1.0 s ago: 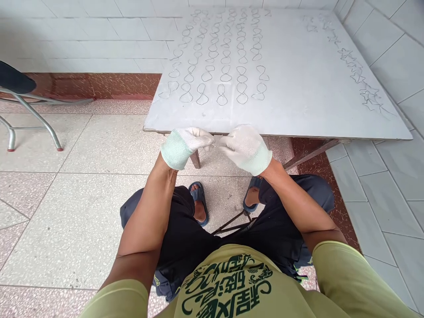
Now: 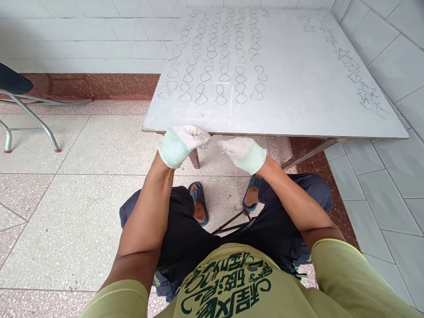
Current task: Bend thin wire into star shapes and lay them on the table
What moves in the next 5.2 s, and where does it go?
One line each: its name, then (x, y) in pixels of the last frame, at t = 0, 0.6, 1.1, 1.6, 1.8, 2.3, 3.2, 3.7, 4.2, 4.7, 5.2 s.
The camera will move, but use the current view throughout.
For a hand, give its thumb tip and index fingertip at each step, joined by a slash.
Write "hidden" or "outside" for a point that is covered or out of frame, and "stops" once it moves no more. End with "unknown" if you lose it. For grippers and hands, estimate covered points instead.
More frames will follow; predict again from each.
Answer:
thin wire: (215, 139) (217, 138) (216, 135) (218, 139) (219, 139) (218, 138) (224, 134) (223, 128) (219, 131) stops
left hand: (208, 139)/(205, 143) (216, 143)/(211, 144) (209, 121)/(208, 134) (216, 144)/(211, 145) (216, 144)/(212, 146) (215, 142)/(209, 144) (223, 133)/(212, 142) (224, 128)/(216, 141) (218, 125)/(214, 138) (222, 129)/(218, 141) (219, 127)/(213, 140)
right hand: (224, 148)/(216, 148) (223, 143)/(220, 147) (225, 141)/(222, 146) (225, 143)/(223, 147) (225, 142)/(223, 149) (223, 139)/(223, 147) (225, 131)/(222, 135) (227, 127)/(219, 126) (223, 130)/(216, 134) (223, 135)/(217, 139) (224, 135)/(217, 134)

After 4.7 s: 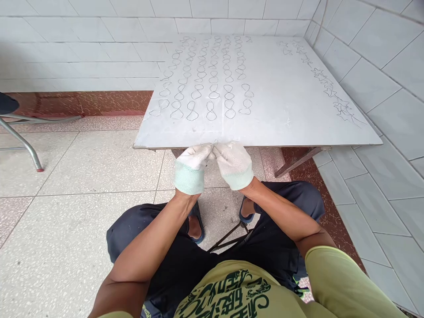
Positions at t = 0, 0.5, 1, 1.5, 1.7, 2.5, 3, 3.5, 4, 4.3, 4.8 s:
thin wire: (213, 145) (211, 147) (216, 151) (219, 151) (217, 151) (217, 147) (215, 145) (218, 145) (218, 136) (216, 137) (214, 138)
left hand: (213, 144)/(210, 156) (210, 142)/(205, 155) (213, 154)/(208, 157) (218, 156)/(215, 156) unknown
right hand: (215, 149)/(210, 153) (216, 149)/(209, 149) (219, 149)/(222, 159) (220, 151)/(224, 158) (219, 152)/(223, 158) (221, 143)/(226, 156) (221, 144)/(226, 156) (223, 140)/(227, 151) (227, 136)/(227, 149) stops

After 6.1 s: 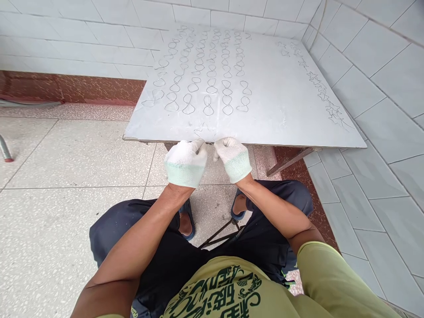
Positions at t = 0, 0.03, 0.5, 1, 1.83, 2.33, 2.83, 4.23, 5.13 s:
thin wire: (203, 133) (203, 133) (203, 131) (200, 133) (207, 137) (211, 142) (208, 141) (209, 138) (211, 141)

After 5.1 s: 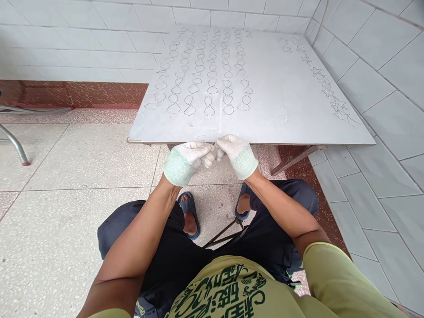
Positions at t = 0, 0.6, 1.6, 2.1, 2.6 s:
left hand: (215, 148)/(211, 153) (217, 152)/(208, 158) (218, 155)/(212, 162) (214, 152)/(210, 158) (216, 149)/(209, 157)

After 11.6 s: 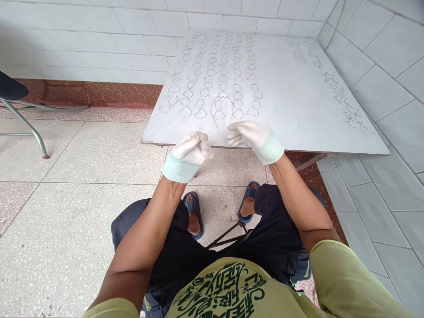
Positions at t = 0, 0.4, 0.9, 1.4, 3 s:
thin wire: (215, 110) (220, 117) (218, 117) (214, 122) (218, 146)
left hand: (199, 126)/(200, 139) (211, 132)/(211, 144) (218, 142)/(216, 143) (213, 139)/(212, 139) (216, 149)/(218, 150)
right hand: (228, 120)/(228, 127) (217, 139)/(219, 145) (220, 134)/(224, 146) (219, 139)/(225, 151) (222, 141)/(221, 151)

